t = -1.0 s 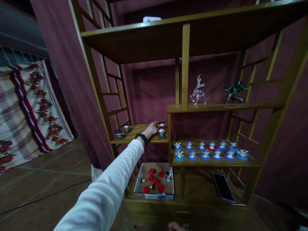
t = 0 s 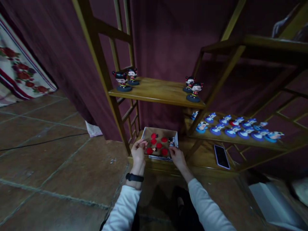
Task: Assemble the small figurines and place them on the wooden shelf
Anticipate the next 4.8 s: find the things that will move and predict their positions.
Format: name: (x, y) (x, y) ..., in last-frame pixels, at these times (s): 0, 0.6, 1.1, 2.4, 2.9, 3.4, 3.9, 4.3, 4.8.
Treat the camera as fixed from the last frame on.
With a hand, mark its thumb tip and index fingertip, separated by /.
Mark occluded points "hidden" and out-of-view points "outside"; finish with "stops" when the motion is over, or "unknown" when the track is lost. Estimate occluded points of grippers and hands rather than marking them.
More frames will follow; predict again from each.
small white-haired figurine: (172, 144) hidden hidden hidden (170, 138) (167, 140) (162, 142) stops
round red base: hidden hidden hidden (143, 141) (144, 141) (148, 143) (157, 146) (157, 148) (156, 149)
left hand: (145, 143)/(144, 141) (138, 141)/(137, 139) (137, 140)/(136, 138) (143, 141)/(143, 139) (143, 142)/(141, 141) (147, 143)/(146, 142) (157, 145)/(156, 145) (159, 144)/(159, 146) (158, 145)/(159, 147)
right hand: (171, 150)/(168, 149) (158, 137)/(156, 135) (157, 143)/(157, 141) (169, 139)/(168, 138) (170, 143)/(170, 142) unknown

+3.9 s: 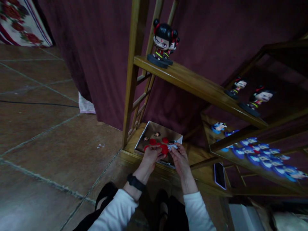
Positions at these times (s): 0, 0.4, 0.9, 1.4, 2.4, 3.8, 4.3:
small white-haired figurine: (172, 147) (171, 147) (170, 147) (169, 145) (165, 147) (170, 154) (179, 177)
round red base: (163, 149) (163, 151) (163, 152) (162, 151) (162, 153) (167, 160) hidden
left hand: (165, 148)/(163, 147) (167, 148)/(165, 149) (166, 149)/(165, 150) (164, 146)/(164, 150) (164, 148)/(162, 149) (171, 161)/(170, 154) (176, 192)/(178, 179)
right hand: (174, 148)/(175, 145) (168, 148)/(168, 145) (166, 147)/(168, 146) (167, 147)/(167, 143) (166, 151)/(162, 143) (171, 159)/(170, 154) (176, 183)/(178, 176)

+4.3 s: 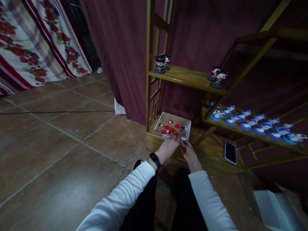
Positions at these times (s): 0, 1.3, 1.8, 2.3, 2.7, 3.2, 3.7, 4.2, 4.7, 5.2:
small white-haired figurine: (183, 139) (184, 146) (183, 127) (205, 63) (199, 68) stops
round red base: hidden (180, 149) (181, 135) (203, 73) (197, 75) stops
left hand: (179, 144)/(181, 139) (188, 153)/(185, 150) (191, 133)/(185, 129) (207, 71)/(203, 68) (198, 76)/(198, 73) (202, 75)/(202, 67) (204, 61)/(200, 49) (162, 121)/(162, 120) (161, 117)/(161, 117) (167, 122)/(168, 121)
right hand: (181, 142)/(182, 139) (188, 152)/(185, 149) (192, 152)/(187, 147) (193, 149)/(189, 146) (190, 148)/(186, 146) (188, 149)/(185, 147) (191, 149)/(188, 148) (185, 132)/(182, 128) (182, 127)/(182, 126) (183, 127)/(182, 124)

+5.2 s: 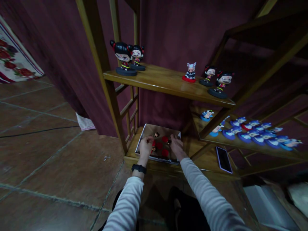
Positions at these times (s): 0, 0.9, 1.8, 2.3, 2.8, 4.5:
small white-haired figurine: hidden (183, 145) (170, 149) (166, 151) (163, 150) (180, 188)
round red base: hidden hidden (162, 152) (160, 156) (163, 157) (173, 193)
left hand: (153, 140)/(154, 139) (169, 141)/(168, 137) (167, 150)/(165, 151) (163, 150)/(161, 151) (161, 150)/(160, 149) (186, 199)/(181, 187)
right hand: (173, 143)/(170, 138) (181, 146)/(182, 143) (171, 152)/(169, 146) (167, 153)/(162, 148) (168, 151)/(166, 147) (185, 197)/(181, 186)

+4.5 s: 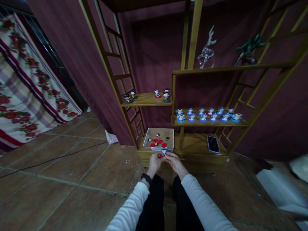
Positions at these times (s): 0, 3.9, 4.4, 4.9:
small white-haired figurine: (164, 153) hidden hidden (149, 95)
round red base: (160, 156) hidden hidden (150, 99)
left hand: (167, 158)/(165, 154) (159, 99)/(157, 90) unknown

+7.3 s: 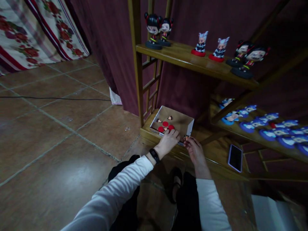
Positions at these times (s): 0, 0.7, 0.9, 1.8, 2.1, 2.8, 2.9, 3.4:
small dark-haired figurine: (186, 139) (183, 132) (181, 131) (179, 129) stops
left hand: (178, 139)/(178, 139) (171, 130)/(171, 127) (170, 130)/(170, 127) (172, 128)/(172, 127) (174, 128)/(174, 128) (172, 129)/(172, 129) stops
right hand: (188, 139)/(188, 138) (184, 132)/(183, 131) (182, 131)/(181, 129) (179, 129)/(181, 126) (179, 129)/(181, 126) (178, 130)/(178, 125) stops

